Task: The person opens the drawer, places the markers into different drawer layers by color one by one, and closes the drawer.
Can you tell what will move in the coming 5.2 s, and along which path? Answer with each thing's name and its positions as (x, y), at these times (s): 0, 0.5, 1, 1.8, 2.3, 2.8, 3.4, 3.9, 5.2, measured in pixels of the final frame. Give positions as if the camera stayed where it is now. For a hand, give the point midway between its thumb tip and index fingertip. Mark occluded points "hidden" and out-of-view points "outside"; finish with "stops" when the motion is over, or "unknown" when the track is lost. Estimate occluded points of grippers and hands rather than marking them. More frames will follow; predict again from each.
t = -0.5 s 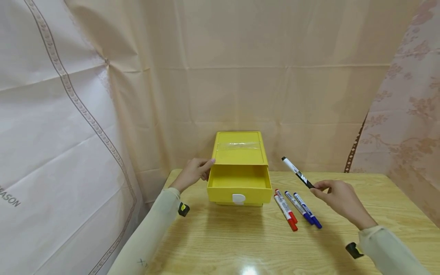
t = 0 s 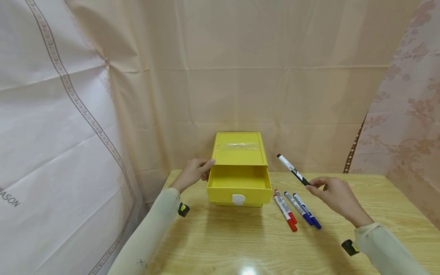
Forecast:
black and white marker: (294, 170) (287, 166) (280, 166) (269, 167) (262, 169) (255, 169) (249, 173) (243, 174) (244, 177)
right hand: (307, 187) (301, 183) (295, 182) (286, 184) (279, 184) (273, 182) (268, 184) (263, 183) (264, 181)

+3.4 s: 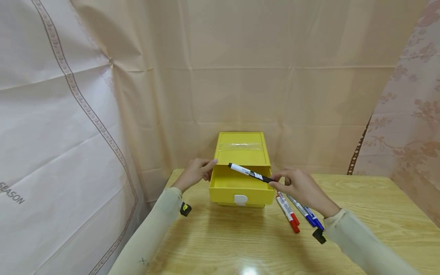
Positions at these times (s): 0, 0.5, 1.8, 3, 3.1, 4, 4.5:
right hand: (270, 185) (265, 184) (267, 182) (290, 189) (292, 190) (314, 209) (316, 218)

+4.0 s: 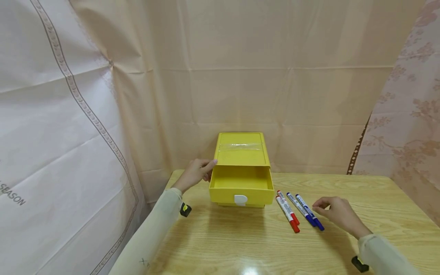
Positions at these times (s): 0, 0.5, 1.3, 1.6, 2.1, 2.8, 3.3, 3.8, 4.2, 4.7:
blue and white marker: (309, 212) (309, 212) (310, 213) (310, 212) (311, 211) (311, 209) (311, 207) (311, 203) (310, 200) (309, 197)
right hand: (313, 209) (316, 217) (317, 224) (318, 224) (320, 224) (320, 223) (321, 220) (321, 217) (321, 215) (320, 211)

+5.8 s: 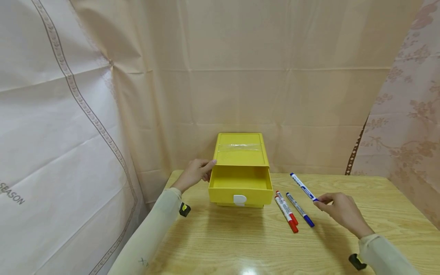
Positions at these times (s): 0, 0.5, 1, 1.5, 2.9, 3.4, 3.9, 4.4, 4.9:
blue and white marker: (305, 189) (302, 185) (299, 182) (294, 179) (282, 175) (277, 173) (273, 173) (265, 172) (259, 172)
right hand: (315, 204) (312, 199) (310, 196) (304, 193) (294, 189) (291, 188) (287, 187) (280, 185) (274, 185)

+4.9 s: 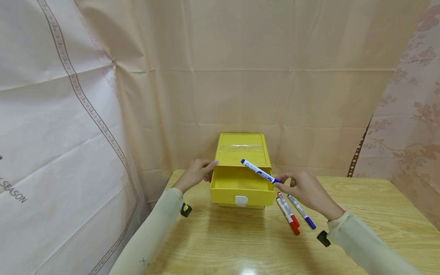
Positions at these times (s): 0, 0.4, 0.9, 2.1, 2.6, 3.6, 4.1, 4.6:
blue and white marker: (261, 173) (258, 172) (253, 172) (246, 178) (247, 183) (243, 189) stops
right hand: (276, 186) (272, 185) (268, 184) (262, 187) (263, 187) (287, 191) (300, 203) (307, 210)

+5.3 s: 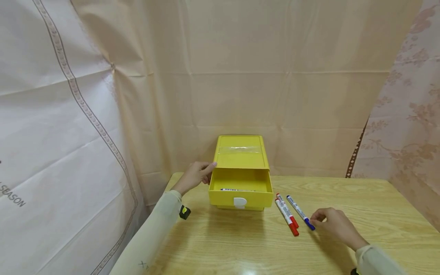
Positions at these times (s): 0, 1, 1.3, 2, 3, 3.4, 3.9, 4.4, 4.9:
blue and white marker: (300, 212) (301, 212) (301, 213) (299, 212) (301, 208) (301, 205) (302, 202) (301, 199) (301, 194)
right hand: (311, 222) (313, 227) (314, 226) (311, 226) (314, 222) (316, 220) (316, 218) (315, 214) (315, 210)

